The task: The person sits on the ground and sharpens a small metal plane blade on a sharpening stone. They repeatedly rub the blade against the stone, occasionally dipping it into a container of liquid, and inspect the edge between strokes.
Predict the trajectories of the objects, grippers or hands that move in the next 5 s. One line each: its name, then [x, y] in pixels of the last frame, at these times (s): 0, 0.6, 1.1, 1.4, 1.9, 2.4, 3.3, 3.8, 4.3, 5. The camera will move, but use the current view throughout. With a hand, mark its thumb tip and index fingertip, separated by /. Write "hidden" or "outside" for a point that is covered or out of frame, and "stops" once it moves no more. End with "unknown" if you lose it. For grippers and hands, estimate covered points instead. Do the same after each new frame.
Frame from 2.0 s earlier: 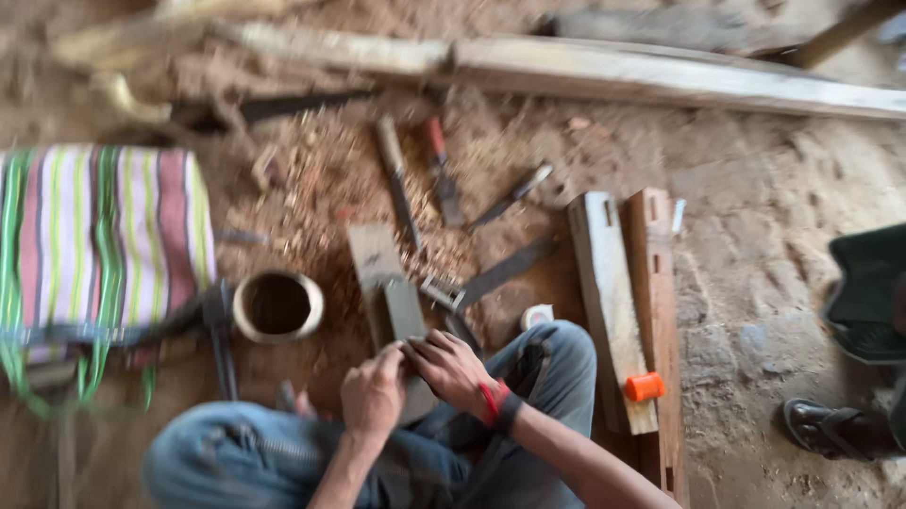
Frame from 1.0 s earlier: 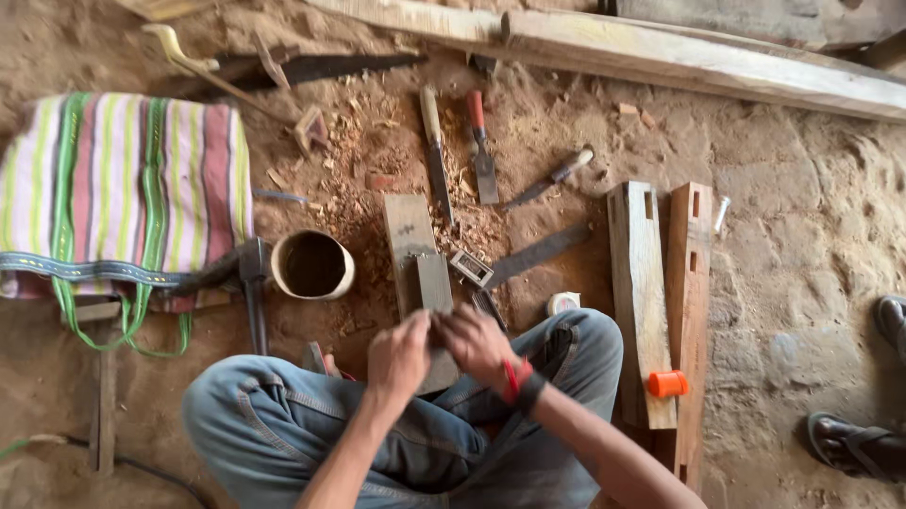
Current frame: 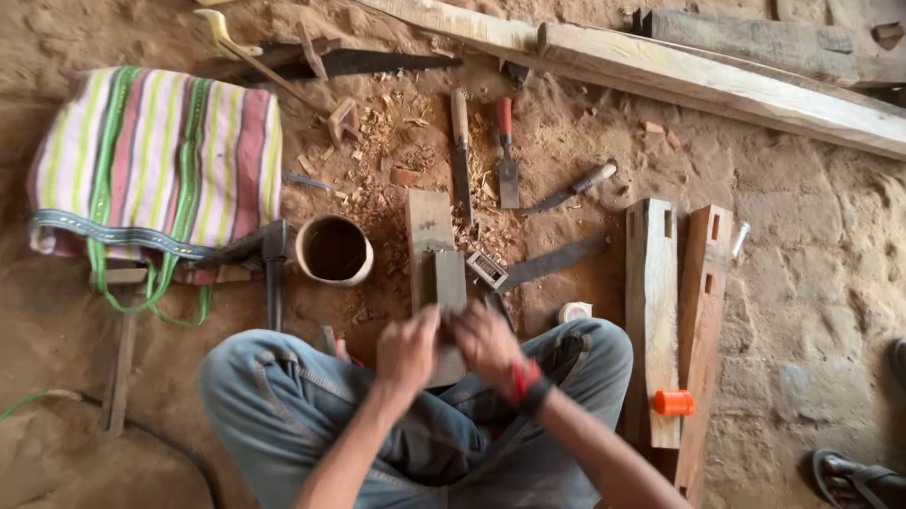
small metal plane blade in a silver holder: [444, 325] [438, 327] [440, 332] [441, 279] [441, 280] [441, 283] [441, 264] [443, 265] [439, 268] [437, 313]
left hand: [426, 318]/[435, 301] [425, 326]/[432, 305] [425, 327]/[431, 306] [428, 287]/[436, 271] [430, 290]/[433, 273] [425, 295]/[434, 272] [427, 279]/[433, 256] [429, 279]/[436, 258] [424, 279]/[432, 261] [423, 313]/[429, 298]
right hand: [456, 325]/[445, 305] [453, 334]/[443, 312] [453, 340]/[445, 321] [452, 301]/[444, 288] [453, 308]/[445, 290] [454, 305]/[445, 288] [451, 287]/[443, 270] [453, 287]/[444, 269] [453, 295]/[442, 274] [453, 324]/[440, 300]

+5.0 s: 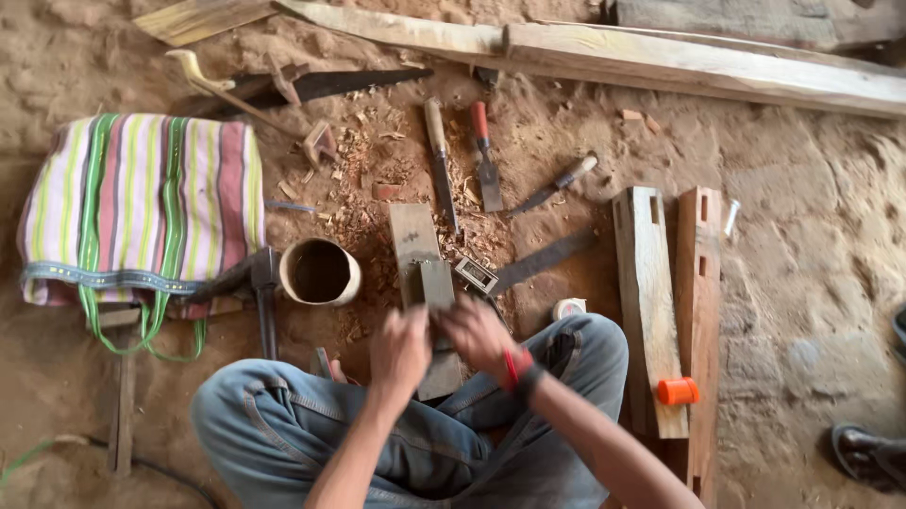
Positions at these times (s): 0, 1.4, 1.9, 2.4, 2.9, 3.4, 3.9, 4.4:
small metal plane blade in a silver holder: [432, 322] [435, 276] [430, 276] [431, 270] [435, 274] [436, 273] [456, 283] [403, 300]
left hand: [419, 324]/[423, 309] [423, 289]/[428, 275] [420, 292]/[424, 277] [421, 283]/[425, 273] [422, 289]/[428, 273] [428, 282]/[429, 273] [423, 325]/[406, 300] [403, 328]/[389, 310]
right hand: [449, 332]/[433, 309] [449, 300]/[436, 283] [445, 299]/[435, 285] [446, 295]/[436, 280] [447, 296]/[440, 285] [449, 293]/[440, 281] [483, 284]/[469, 256] [429, 309]/[413, 295]

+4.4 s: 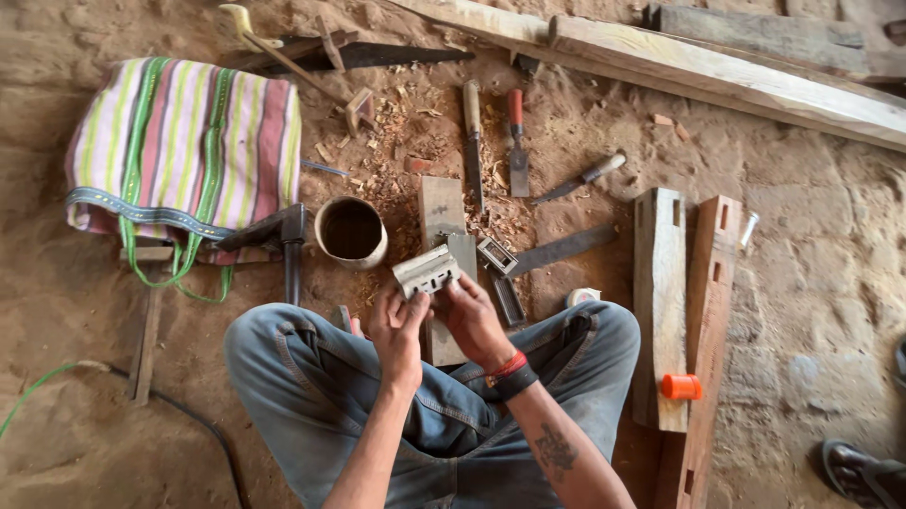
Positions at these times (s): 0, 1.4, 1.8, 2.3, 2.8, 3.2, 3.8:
small metal plane blade in a silver holder: [426, 271] hidden [333, 220] [312, 200] [445, 252] [458, 266] [453, 272]
left hand: [424, 297]/[411, 280] [355, 238]/[353, 229] [334, 224]/[325, 213] [307, 212]/[299, 193] [436, 260]/[431, 236] [454, 276]/[450, 256] [447, 279]/[446, 259]
right hand: [451, 283]/[435, 269] [514, 277]/[507, 268] [509, 276]/[503, 268] [508, 274]/[501, 267] [487, 287]/[489, 265] [481, 288]/[487, 279] [478, 293]/[485, 283]

